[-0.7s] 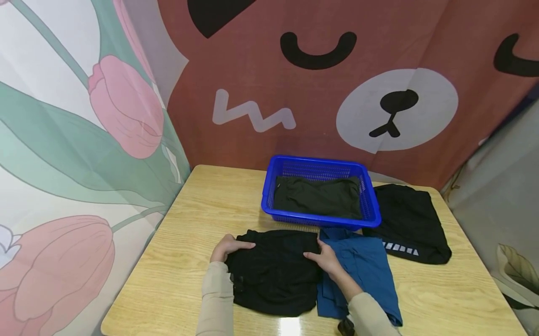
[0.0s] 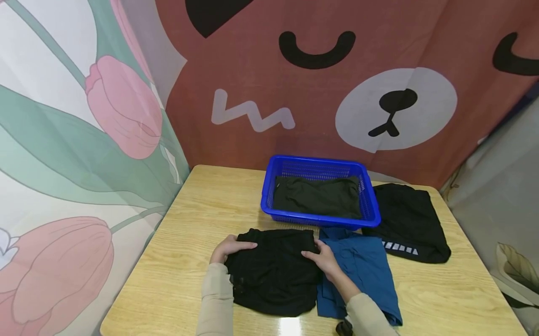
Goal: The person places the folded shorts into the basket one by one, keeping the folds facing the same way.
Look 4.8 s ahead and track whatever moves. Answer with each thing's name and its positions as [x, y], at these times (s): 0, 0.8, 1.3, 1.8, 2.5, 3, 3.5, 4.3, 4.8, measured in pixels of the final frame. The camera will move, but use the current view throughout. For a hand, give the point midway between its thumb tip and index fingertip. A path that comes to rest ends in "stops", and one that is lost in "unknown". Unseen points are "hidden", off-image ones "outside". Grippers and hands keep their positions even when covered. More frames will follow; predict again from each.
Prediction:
plain black folded shorts: [275, 272] [273, 270] [273, 270] [273, 269] [276, 262] [281, 254] [287, 248] [296, 239] [301, 231]
left hand: [255, 246] [257, 239] [257, 239] [257, 239] [256, 235] [257, 228] [261, 223] [268, 211] [275, 202]
right hand: [308, 246] [303, 249] [302, 249] [302, 245] [309, 238] [317, 232] [326, 226] [335, 219] [340, 212]

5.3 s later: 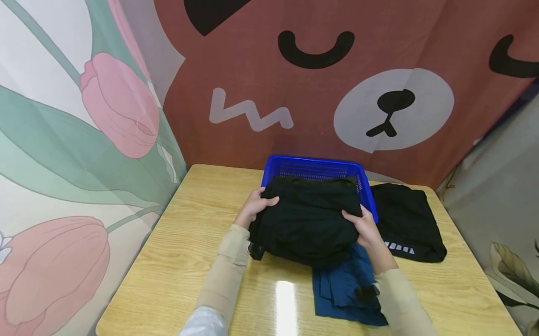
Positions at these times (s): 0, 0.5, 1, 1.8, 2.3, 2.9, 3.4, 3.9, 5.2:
plain black folded shorts: [307, 223] [312, 214] [316, 204] [324, 186] [327, 175] [325, 177] [321, 182] [320, 185] [317, 191]
left hand: [277, 192] [280, 182] [285, 175] [295, 157] [300, 152] [298, 156] [298, 164] [297, 168] [285, 177]
right hand: [347, 206] [352, 197] [356, 189] [362, 166] [367, 157] [362, 158] [357, 165] [354, 171] [354, 180]

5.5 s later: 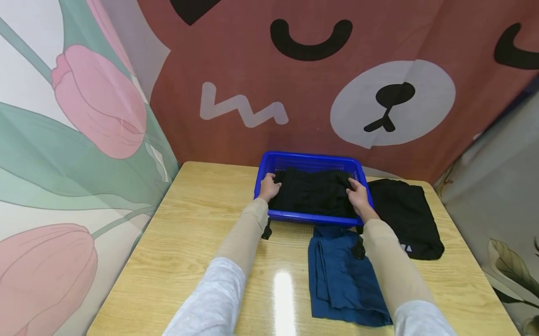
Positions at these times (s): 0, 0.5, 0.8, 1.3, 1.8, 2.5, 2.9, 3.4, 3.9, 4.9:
left hand: [282, 178] [313, 193] [307, 203] [302, 205] [302, 205] [303, 201] [309, 199] [308, 199] [309, 202] [309, 216]
right hand: [350, 182] [319, 190] [317, 199] [321, 204] [322, 204] [326, 198] [328, 197] [331, 199] [336, 203] [346, 222]

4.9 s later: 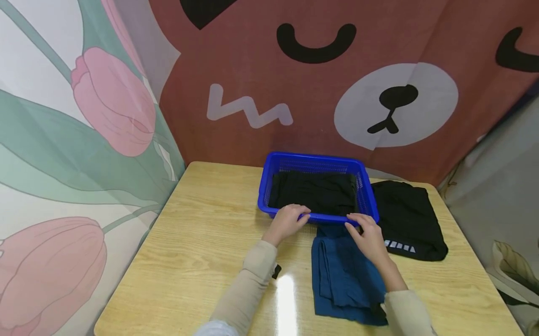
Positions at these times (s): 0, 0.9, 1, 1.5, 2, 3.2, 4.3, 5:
left hand: [313, 215] [312, 236] [312, 238] [312, 247] [313, 243] [317, 245] [341, 252] [339, 249]
right hand: [349, 220] [356, 240] [357, 242] [372, 251] [383, 257] [381, 256] [369, 254] [371, 250]

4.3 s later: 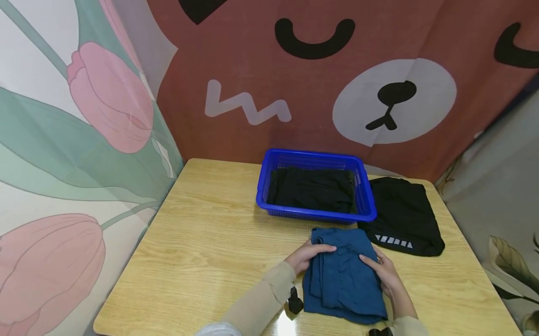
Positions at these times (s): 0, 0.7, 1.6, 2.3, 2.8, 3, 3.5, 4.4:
teal folded shorts: [344, 274] [342, 269] [344, 256] [341, 236] [334, 221] [333, 215] [329, 204] [327, 184]
left hand: [339, 248] [338, 245] [330, 227] [324, 210] [318, 196] [317, 191] [314, 179] [313, 159]
right hand: [367, 250] [369, 246] [377, 235] [373, 218] [367, 202] [365, 197] [360, 186] [359, 165]

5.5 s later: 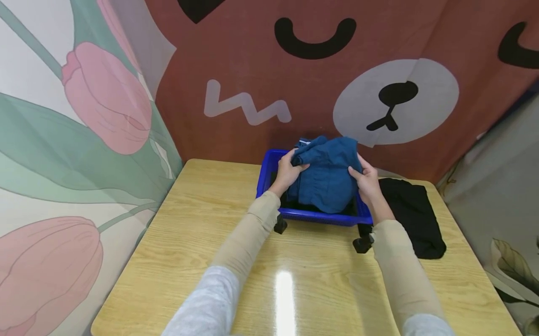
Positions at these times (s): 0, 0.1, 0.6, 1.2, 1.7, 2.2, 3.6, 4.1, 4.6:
teal folded shorts: [325, 175] [325, 175] [323, 178] [318, 182] [316, 184] [314, 186] [310, 187] stops
left hand: [310, 155] [310, 156] [308, 161] [301, 164] [295, 166] [292, 169] [308, 188] [307, 194] [307, 195]
right hand: [354, 157] [353, 158] [349, 162] [344, 166] [342, 170] [341, 174] [314, 191] [315, 196] [316, 198]

